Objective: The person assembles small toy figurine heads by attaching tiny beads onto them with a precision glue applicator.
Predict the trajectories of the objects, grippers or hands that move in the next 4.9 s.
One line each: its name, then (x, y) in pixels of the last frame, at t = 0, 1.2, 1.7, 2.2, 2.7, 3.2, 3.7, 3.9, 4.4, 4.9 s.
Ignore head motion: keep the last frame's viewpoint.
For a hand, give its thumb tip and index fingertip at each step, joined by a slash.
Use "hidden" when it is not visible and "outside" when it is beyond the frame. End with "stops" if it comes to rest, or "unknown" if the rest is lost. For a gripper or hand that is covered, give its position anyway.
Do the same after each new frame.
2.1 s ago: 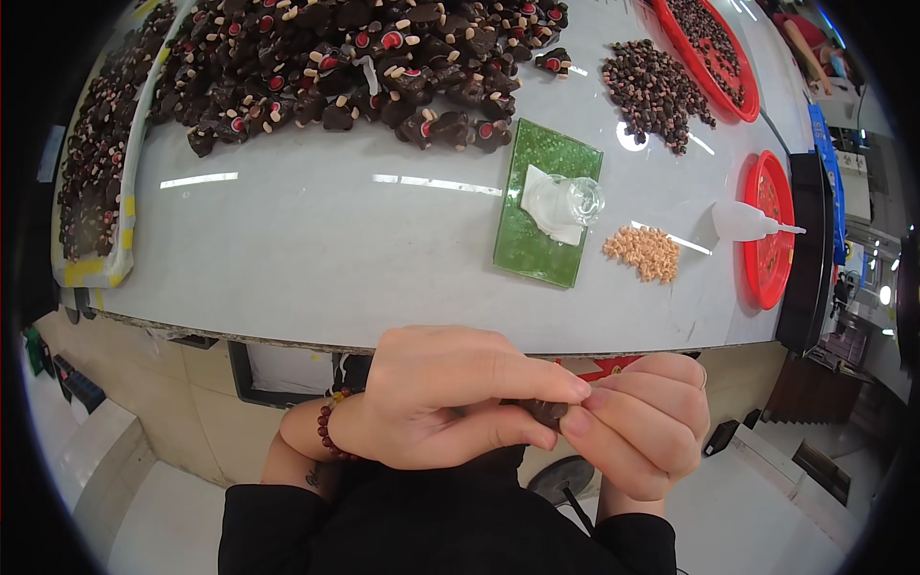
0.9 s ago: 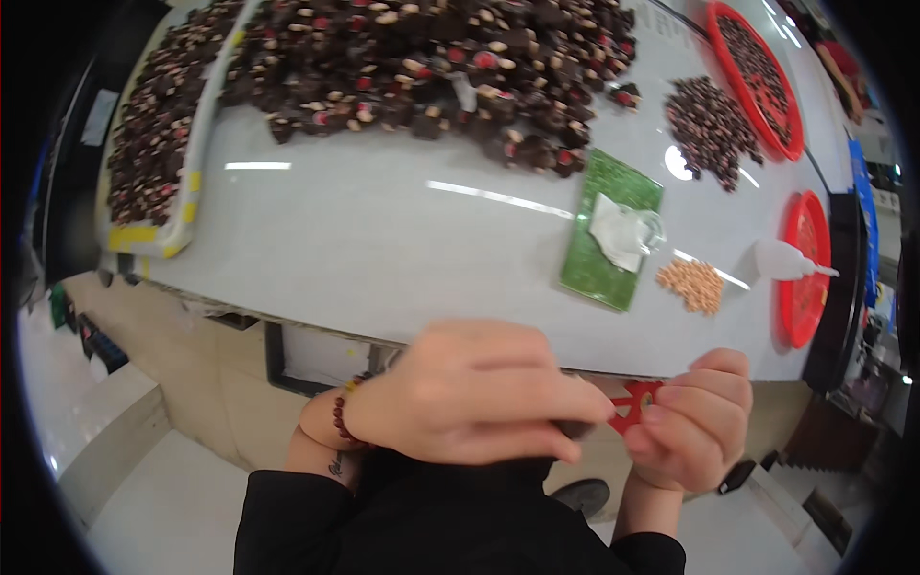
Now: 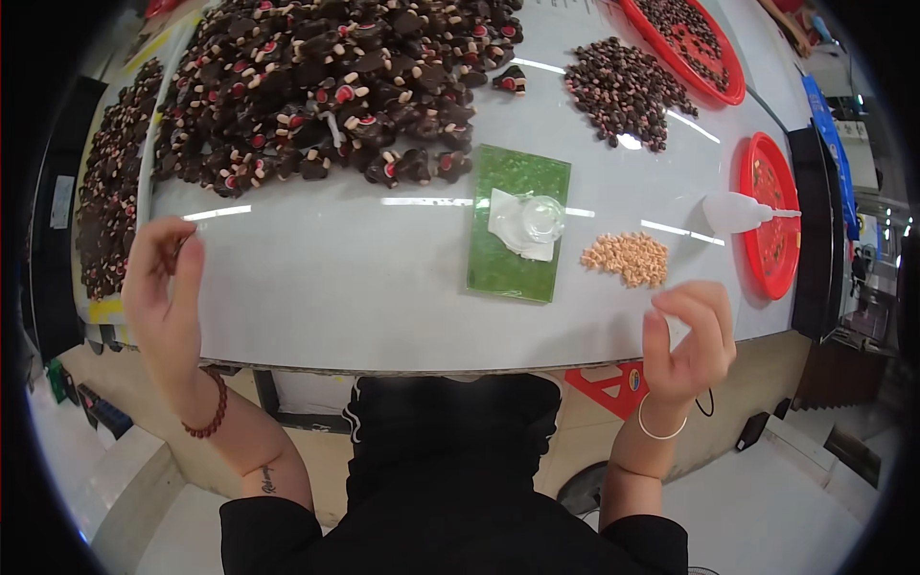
brown toy figurine: (175, 250) (447, 394) (473, 395) (508, 397) (518, 407) (508, 406) (505, 417) (501, 419) (494, 398) (444, 390)
tiny beige bead: hidden hidden hidden (556, 413) (564, 420) (556, 417) (556, 426) (555, 430) (568, 241) (561, 322)
left hand: (196, 239)/(194, 233) (464, 440)/(476, 409) (493, 420)/(512, 407) (537, 414)/(540, 399) (546, 421)/(553, 412) (534, 419)/(537, 414) (526, 424)/(540, 422) (528, 427)/(538, 424) (497, 418)/(528, 403) (424, 377)/(481, 369)
right hand: (650, 305)/(661, 299) (633, 281)/(639, 276) (606, 356)/(623, 353) (548, 410)/(566, 404) (534, 422)/(564, 406) (537, 408)/(549, 406) (544, 417)/(554, 418) (547, 418)/(552, 417) (588, 237)/(590, 225) (590, 309)/(598, 298)

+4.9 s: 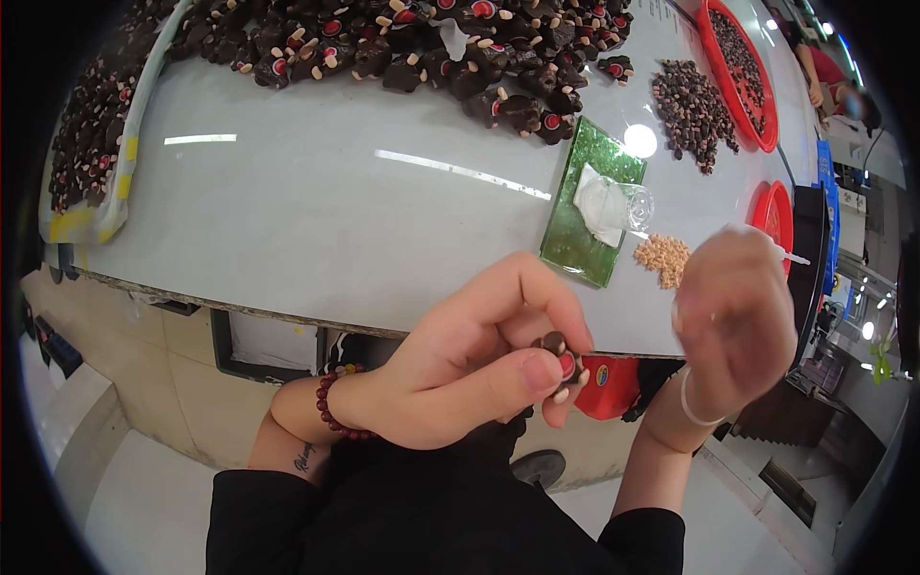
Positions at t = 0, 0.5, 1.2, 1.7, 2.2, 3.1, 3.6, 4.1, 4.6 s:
brown toy figurine: (561, 364) (591, 378) (600, 393) (585, 401) (574, 398) (563, 373) (574, 369) (588, 365) (594, 392)
tiny beige bead: (628, 307) (611, 399) (619, 401) hidden hidden hidden hidden hidden hidden
small dark brown piece: hidden hidden hidden hidden (666, 170) (599, 387) (638, 217) (679, 308) (611, 387)
left hand: (560, 349)/(579, 343) (568, 344)/(608, 366) (594, 372)/(617, 378) (571, 370)/(584, 386) (569, 399)/(572, 389) (588, 387)/(583, 383) (574, 401)/(581, 352) (589, 429)/(603, 340) (587, 427)/(610, 366)
right hand: (666, 299)/(685, 291) (601, 381)/(629, 389) (599, 388)/(631, 385) (693, 171)/(698, 158) (681, 180)/(681, 170) (589, 375)/(615, 361) (644, 233)/(656, 230) (662, 294)/(682, 293) (606, 380)/(618, 402)

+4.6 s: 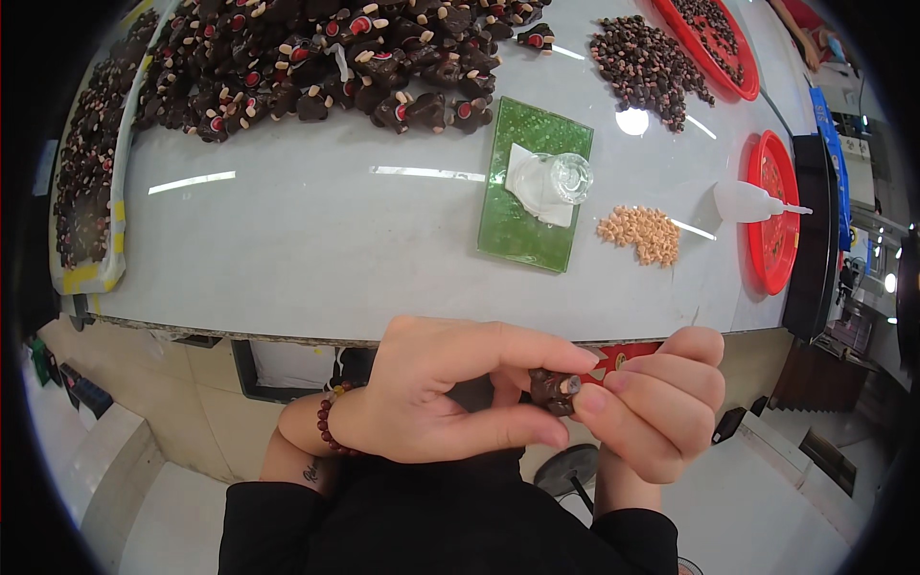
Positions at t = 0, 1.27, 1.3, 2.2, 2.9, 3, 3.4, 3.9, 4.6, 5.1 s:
brown toy figurine: hidden hidden hidden (493, 417) (486, 363) (482, 357) (499, 382) (499, 397) (462, 390) (487, 400)
tiny beige bead: hidden hidden hidden hidden hidden hidden hidden hidden (622, 287) (526, 434)
left hand: (551, 430)/(569, 361) (181, 138)/(165, 98) (200, 132)/(186, 92) (499, 419)/(509, 432) (504, 380)/(532, 374) (496, 382)/(526, 376) (489, 390)/(536, 371) (485, 396)/(512, 383) (442, 389)/(476, 369) (500, 417)/(517, 406)
right hand: (573, 377)/(574, 404) (598, 334)/(623, 342) (599, 334)/(623, 342) (627, 247)/(634, 241) (652, 368)/(668, 365) (623, 377)/(634, 374) (633, 343)/(633, 341) (614, 334)/(607, 316) (620, 291)/(637, 285) (535, 422)/(544, 422)

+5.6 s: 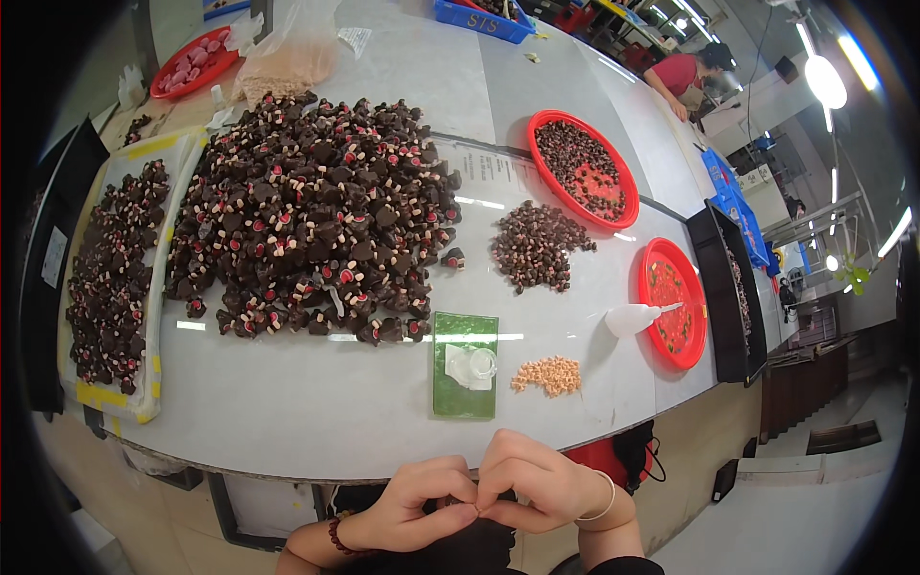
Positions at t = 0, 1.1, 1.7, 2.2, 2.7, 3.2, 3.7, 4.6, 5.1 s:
brown toy figurine: (448, 503) (453, 510) (460, 509) (441, 490) (465, 480) (484, 483) (467, 494) (459, 495) (447, 498)
tiny beige bead: (479, 513) hidden (505, 371) (499, 421) (491, 483) (503, 484) hidden hidden hidden
left hand: (473, 510)/(473, 508) (480, 517)/(486, 516) (454, 518)/(477, 504) (419, 490)/(442, 474) (437, 473)/(466, 466) (463, 478)/(487, 473) (447, 496)/(477, 487) (491, 499)/(484, 499) (482, 494)/(488, 492)
right hand: (483, 509)/(485, 503) (493, 511)/(495, 506) (518, 367)/(521, 363) (521, 420)/(519, 416) (481, 481)/(500, 473) (486, 481)/(506, 471) (555, 295)/(550, 282) (483, 494)/(488, 476) (486, 488)/(498, 473)

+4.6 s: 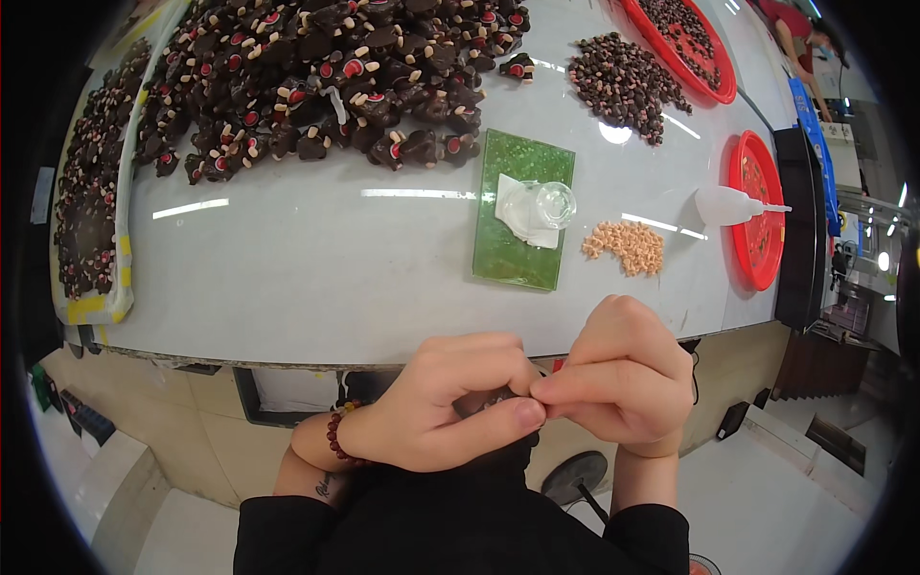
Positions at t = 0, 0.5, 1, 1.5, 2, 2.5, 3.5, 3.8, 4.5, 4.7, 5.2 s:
brown toy figurine: (496, 401) (480, 406) (499, 393) (501, 387) (540, 415) (543, 414) hidden hidden hidden hidden hidden
brown toy figurine: (195, 168) (195, 168) (195, 168) (195, 168) (195, 168) (195, 168) (196, 181) (164, 301) (488, 380) (504, 397) (488, 385)
small dark brown piece: hidden (540, 397) (577, 213) (591, 227) (557, 409) hidden hidden hidden hidden hidden hidden
tiny beige bead: hidden hidden hidden hidden hidden hidden hidden hidden (604, 247) (577, 211) (585, 219)
left hand: (539, 414)/(529, 410) (530, 408)/(538, 402) (493, 405)/(512, 367) (491, 414)/(516, 355) (528, 461)/(543, 385) (549, 440)/(552, 394) (204, 188)/(195, 157) (170, 305)/(185, 246) (479, 351)/(516, 379) (491, 399)/(529, 376) (479, 403)/(496, 365)
right hand: (529, 404)/(543, 380) (536, 397)/(558, 379) (594, 226)/(599, 214) (598, 237)/(603, 224) (555, 406)/(558, 432) (557, 406)/(560, 420) (634, 328)/(648, 323) (618, 278)/(623, 266) (615, 255)/(626, 244) (598, 215)/(603, 205) (603, 225)/(608, 215)

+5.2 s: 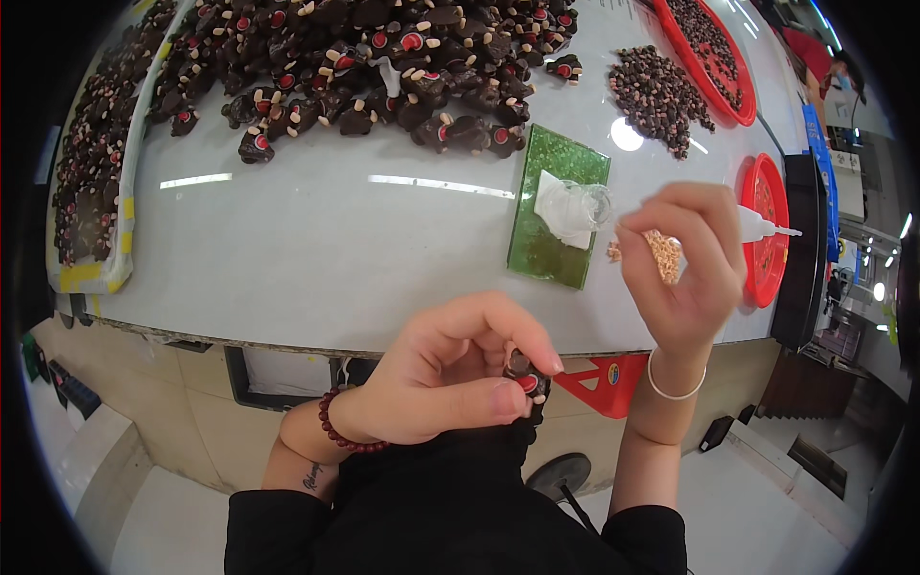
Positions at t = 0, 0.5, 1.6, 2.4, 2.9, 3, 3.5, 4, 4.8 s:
brown toy figurine: (525, 379) (541, 384) (571, 402) (572, 415) (574, 421) (575, 421) (588, 433) (601, 447) hidden
tiny beige bead: (618, 224) hidden (611, 393) (611, 406) (607, 422) (606, 421) hidden hidden (605, 371)
left hand: (520, 397)/(531, 360) (533, 356)/(555, 367) (550, 433)/(567, 405) (540, 439)/(546, 424) (552, 434)/(530, 430) (554, 430)/(530, 426) (561, 436)/(548, 449) (584, 452)/(582, 463) (578, 421)/(616, 402)
right hand: (633, 232)/(643, 223) (620, 394)/(646, 388) (591, 387)/(618, 381) (618, 403)/(621, 396) (585, 423)/(609, 411) (578, 428)/(606, 410) (574, 445)/(604, 422) (587, 452)/(617, 425) (590, 397)/(621, 374)

